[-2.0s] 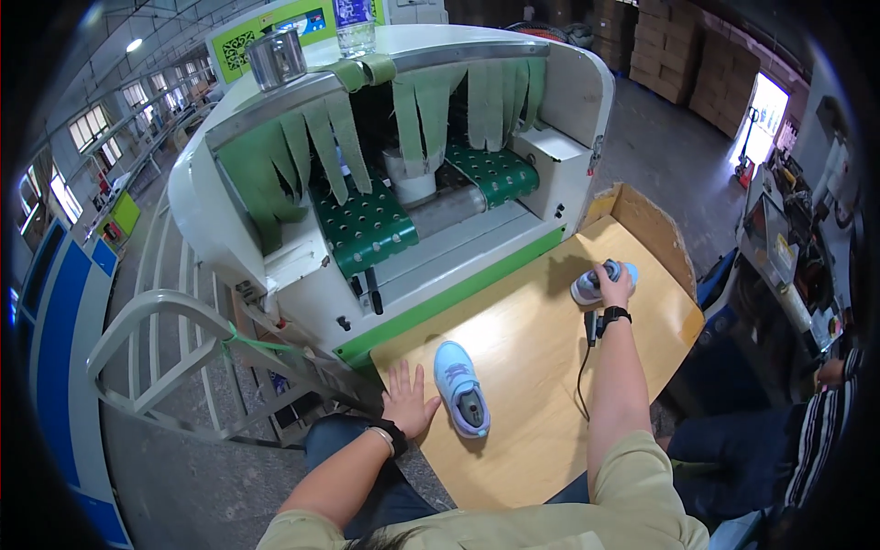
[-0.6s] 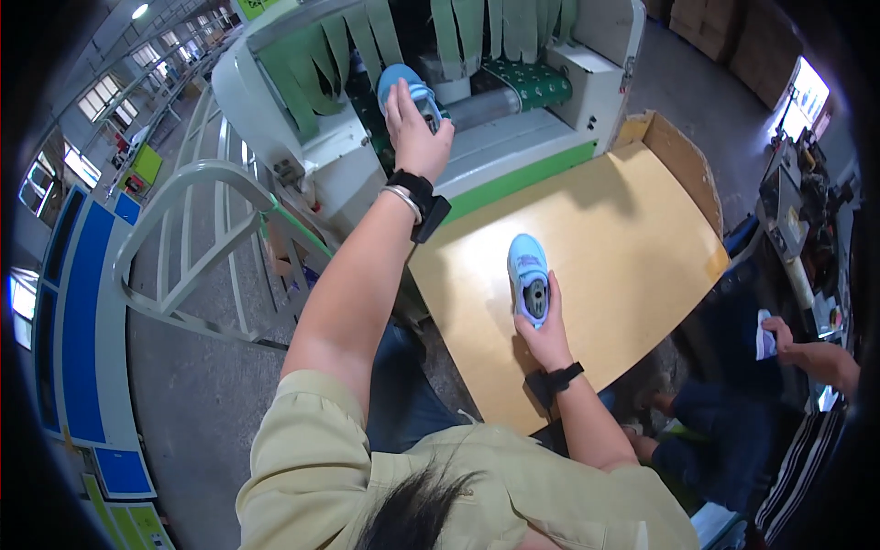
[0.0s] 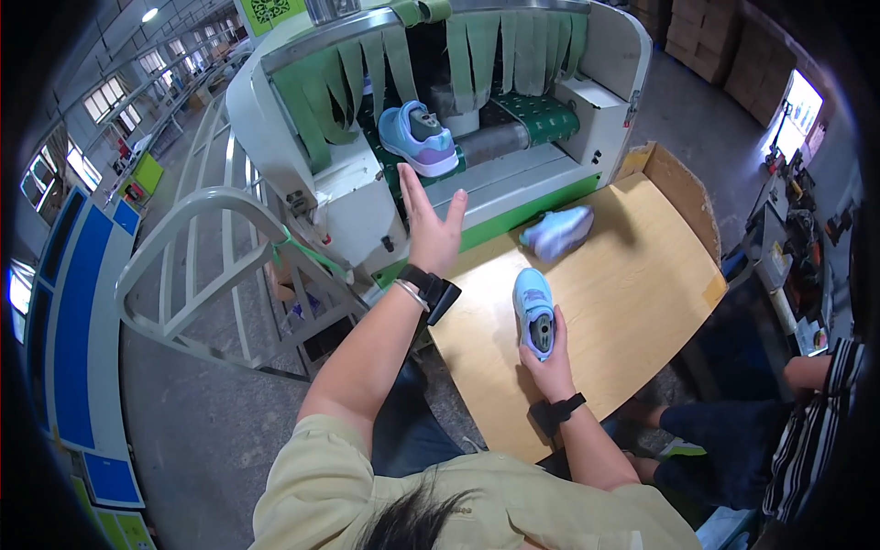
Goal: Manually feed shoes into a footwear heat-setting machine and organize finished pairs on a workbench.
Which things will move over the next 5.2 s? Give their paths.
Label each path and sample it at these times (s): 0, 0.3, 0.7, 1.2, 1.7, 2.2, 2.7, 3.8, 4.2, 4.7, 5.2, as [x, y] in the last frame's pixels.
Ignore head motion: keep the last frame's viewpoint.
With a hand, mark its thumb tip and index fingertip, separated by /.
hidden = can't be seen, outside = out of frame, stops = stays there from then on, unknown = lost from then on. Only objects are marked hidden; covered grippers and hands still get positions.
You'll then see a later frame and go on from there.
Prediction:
light blue sneaker: [534, 314] [532, 312] [539, 296] [514, 80] [532, 73] [532, 73] [532, 73] [532, 73] hidden hidden hidden
light blue sneaker: [557, 234] [557, 234] [557, 234] [557, 234] [577, 290] [490, 315] [488, 313] [488, 314] [488, 314] [488, 314] [488, 304]
light blue sneaker: hidden hidden hidden hidden hidden [775, 239] [775, 239] [628, 222] [622, 241] [534, 301] [531, 307]
left hand: [464, 193]/[405, 161] [464, 167]/[448, 132] [472, 263]/[456, 220] [479, 319]/[463, 286] [474, 317]/[460, 286] [455, 310]/[452, 289] [440, 308]/[402, 293] unknown

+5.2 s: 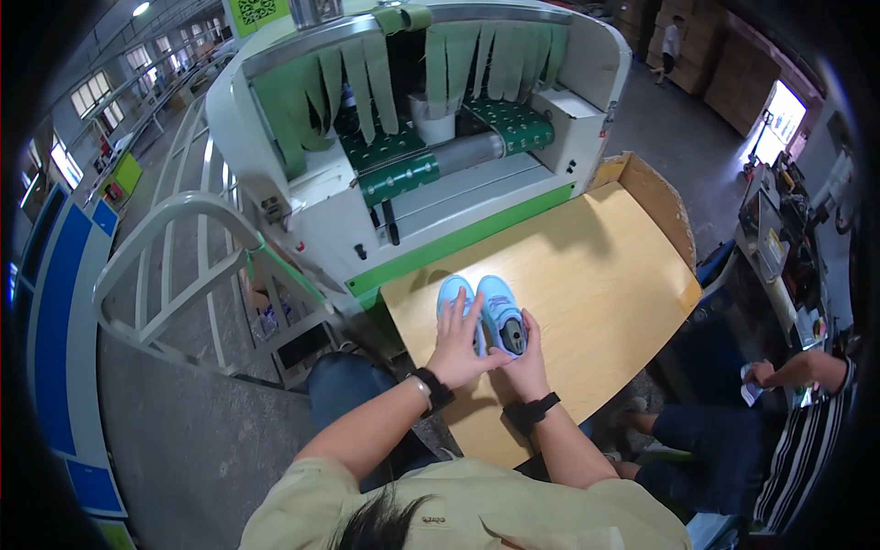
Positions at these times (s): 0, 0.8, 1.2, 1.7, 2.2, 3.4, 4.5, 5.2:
light blue sneaker: [459, 313] [381, 150] [381, 127] [381, 127] [381, 127] [381, 127] hidden hidden
light blue sneaker: [502, 316] [497, 317] [517, 235] [499, 95] [499, 95] [499, 95] hidden hidden
light blue sneaker: hidden [598, 221] [598, 221] [598, 221] [527, 272] [476, 310] stops
light blue sneaker: hidden hidden hidden hidden hidden [585, 229] [572, 289] [557, 346]
left hand: [500, 355]/[468, 295] [402, 138]/[361, 112] [471, 328]/[441, 290] [471, 343]/[441, 301] [472, 340]/[441, 297] unknown
right hand: [492, 351]/[523, 313] [491, 353]/[517, 317] [522, 261]/[546, 230] [542, 151]/[567, 134] [527, 312]/[547, 269] [472, 340]/[498, 310] [585, 327]/[597, 318] [552, 357]/[572, 330]

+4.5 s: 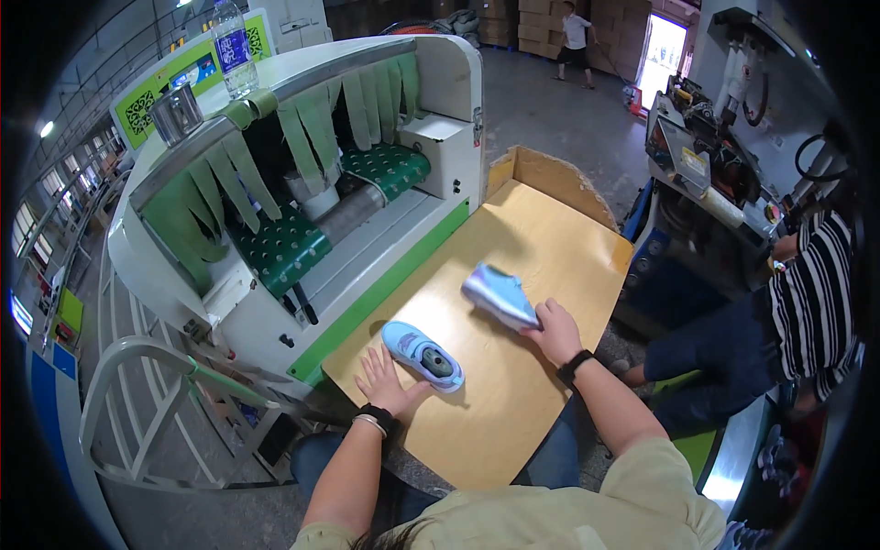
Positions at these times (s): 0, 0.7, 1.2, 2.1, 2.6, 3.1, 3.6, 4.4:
light blue sneaker: [424, 355] [424, 355] [423, 352] [399, 182] [363, 149] stops
light blue sneaker: [500, 298] [498, 361] [292, 235] [260, 219] stops
light blue sneaker: hidden hidden hidden hidden [498, 310] [449, 363] stops
left hand: [429, 387]/[379, 346] [475, 400]/[430, 353] [341, 248]/[276, 243] [425, 379]/[380, 352] [431, 377]/[385, 346] [421, 383]/[378, 349] unknown
right hand: [530, 327]/[538, 313] [502, 371]/[514, 337] [436, 382]/[443, 342] [417, 225]/[435, 186] [484, 252]/[486, 215] [457, 388]/[470, 363] stops

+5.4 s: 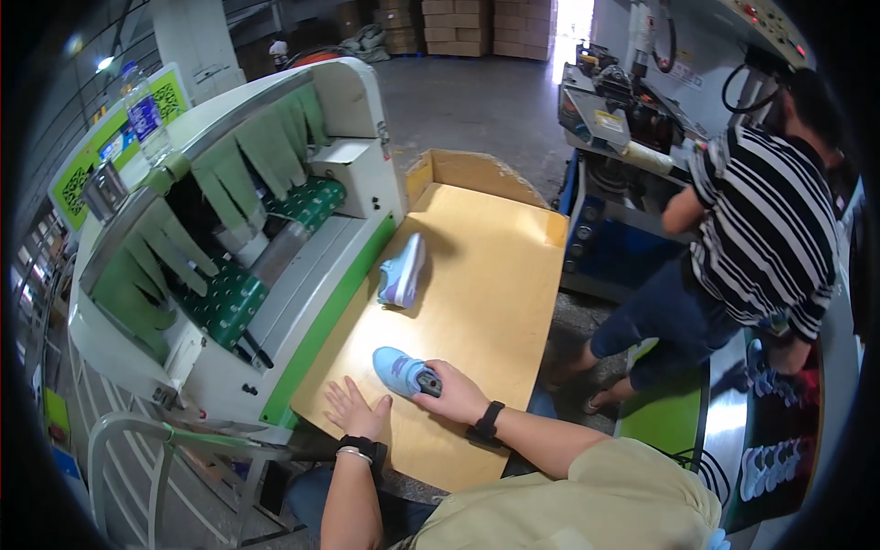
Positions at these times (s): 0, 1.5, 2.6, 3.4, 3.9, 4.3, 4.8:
light blue sneaker: [401, 271] [418, 300] [419, 369] stops
left hand: [391, 401]/[343, 378] [395, 424]/[346, 380] [386, 421]/[340, 375] [385, 421]/[341, 375] unknown

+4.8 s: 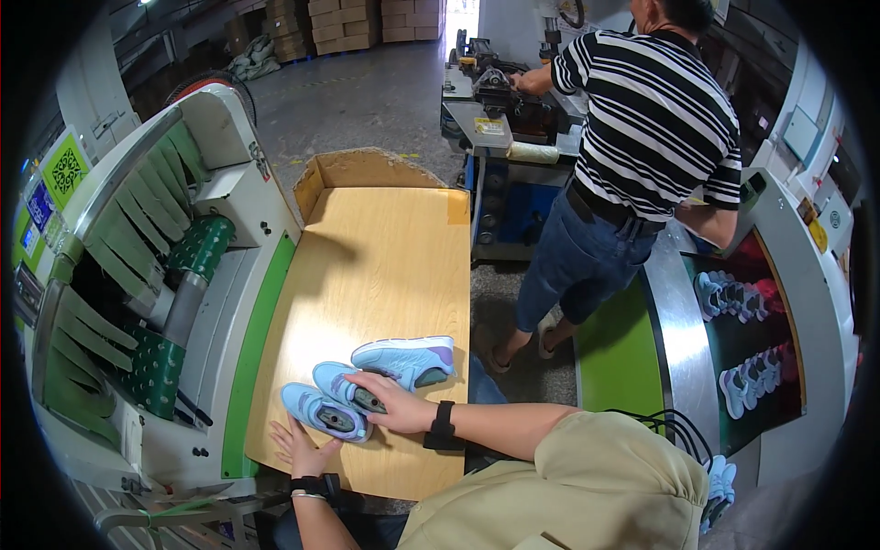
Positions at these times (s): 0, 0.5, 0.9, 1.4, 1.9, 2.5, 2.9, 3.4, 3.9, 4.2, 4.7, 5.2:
light blue sneaker: [325, 412] [325, 412] [325, 412] [325, 412] [325, 412] [321, 417] [314, 412] [129, 365] [123, 373] stops
light blue sneaker: [352, 388] [352, 387] [352, 387] [352, 386] [351, 397] [360, 390] [355, 387] [187, 220] [183, 242] [183, 242] hidden hidden
light blue sneaker: [404, 360] [404, 360] [404, 360] [404, 360] [404, 360] [404, 360] [404, 360] [404, 360] [404, 360] [402, 359] [380, 366] [335, 405]
light blue sneaker: hidden hidden [259, 396] [259, 396] [259, 396] [259, 396] [259, 396] [259, 396] [263, 392] [275, 387] [317, 441] [311, 442]

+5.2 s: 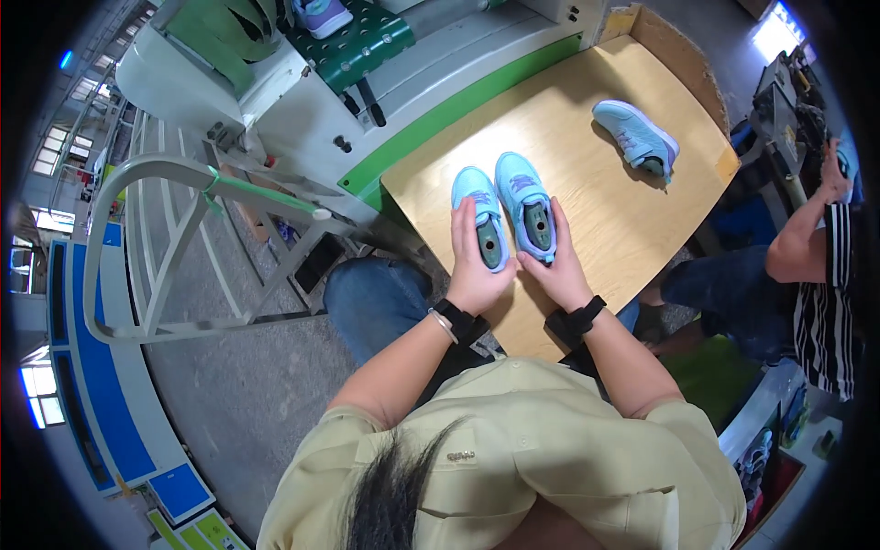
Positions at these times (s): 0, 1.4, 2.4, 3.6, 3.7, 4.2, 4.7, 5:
light blue sneaker: [527, 206] outside outside hidden hidden hidden hidden hidden
light blue sneaker: [480, 219] [328, 2] [328, 2] [328, 2] [328, 2] hidden hidden hidden
light blue sneaker: [637, 140] [637, 140] [501, 224] [503, 218] [503, 218] [501, 215] [531, 180] outside
light blue sneaker: hidden hidden [513, 155] [557, 201] [565, 193] [380, 23] [345, 15] [345, 15]
left hand: [512, 258]/[468, 197] [512, 284]/[482, 219] [503, 253]/[466, 203] [497, 237]/[465, 198] [504, 233]/[459, 183] [425, 28]/[346, 15] [457, 141]/[395, 107] [506, 266]/[463, 206]
right hand: [520, 254]/[557, 200] [582, 102]/[605, 63] [521, 219]/[512, 199] [547, 239]/[582, 191] [553, 217]/[587, 176] [507, 259]/[523, 205] [539, 202]/[563, 160] outside

